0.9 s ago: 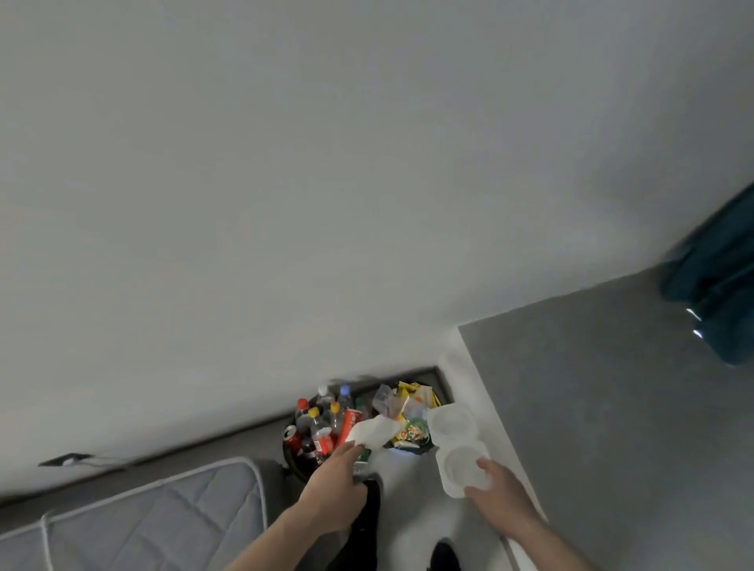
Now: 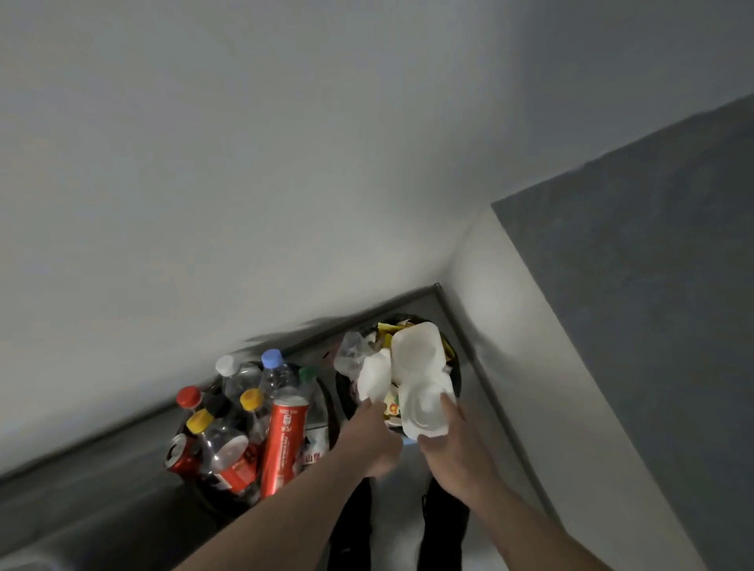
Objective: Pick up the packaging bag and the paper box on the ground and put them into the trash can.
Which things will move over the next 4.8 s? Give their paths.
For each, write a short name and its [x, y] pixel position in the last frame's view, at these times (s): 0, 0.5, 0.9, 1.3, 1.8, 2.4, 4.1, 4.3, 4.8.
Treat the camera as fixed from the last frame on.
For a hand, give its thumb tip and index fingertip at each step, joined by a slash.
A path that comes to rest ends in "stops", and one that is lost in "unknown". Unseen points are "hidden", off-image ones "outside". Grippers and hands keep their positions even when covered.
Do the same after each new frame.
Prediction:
white paper cup tray: [422, 380] [425, 377] [430, 375] [426, 375] [428, 383] [478, 394] stops
white paper tissue: [375, 376] [383, 389] [388, 383] [388, 385] [427, 390] stops
clear packaging bag with pink strips: hidden [333, 347] [333, 347] [333, 347] [333, 347] [333, 347] [366, 399] [366, 416] [371, 420]
blue trash can with black liner: [398, 377] [398, 377] [398, 377] [398, 377] [398, 377] [446, 385] [442, 382] stops
left hand: [388, 433]/[385, 406] [378, 440]/[381, 406] [384, 415]/[384, 380] [369, 426]/[376, 390] [368, 427]/[371, 391] [377, 433]/[375, 402] [377, 423]/[367, 401] [368, 455]/[351, 424] [374, 461]/[359, 420]
right hand: [415, 434]/[437, 395] [420, 438]/[423, 405] [411, 426]/[419, 380] [400, 416]/[412, 373] [451, 414]/[471, 404] [480, 422]/[484, 415] [472, 415]/[483, 410] [472, 420]/[480, 418] [480, 435]/[485, 436]

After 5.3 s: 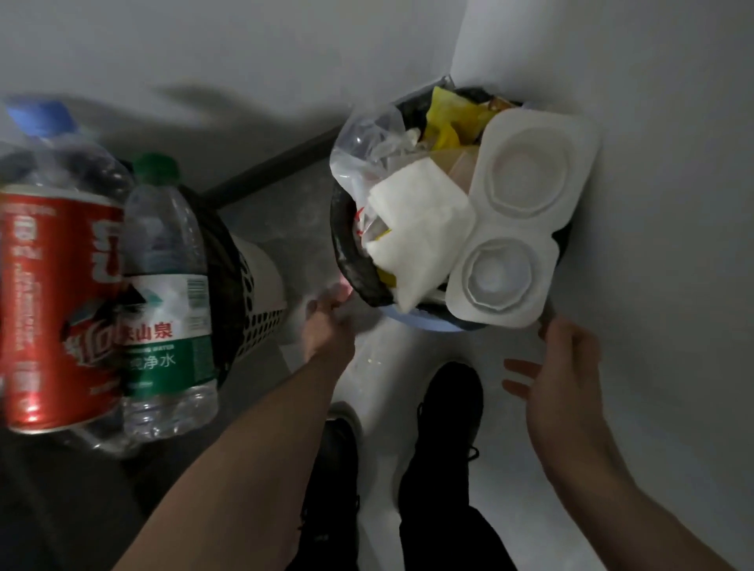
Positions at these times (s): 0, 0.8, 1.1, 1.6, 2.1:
white paper cup tray: [516, 220] [516, 220] [517, 219] [461, 229] [485, 214]
white paper tissue: [419, 227] [419, 227] [404, 192] [404, 195] [405, 199]
clear packaging bag with pink strips: [343, 293] [479, 93] [490, 178] [457, 200] [459, 162]
left hand: [345, 319]/[336, 302] [415, 235]/[443, 146] [443, 296]/[455, 197] [428, 285]/[438, 199] [402, 277]/[426, 174]
right hand: [566, 319]/[553, 318] [706, 196]/outside [554, 276]/[575, 175] [478, 291]/[493, 213] [501, 282]/[524, 192]

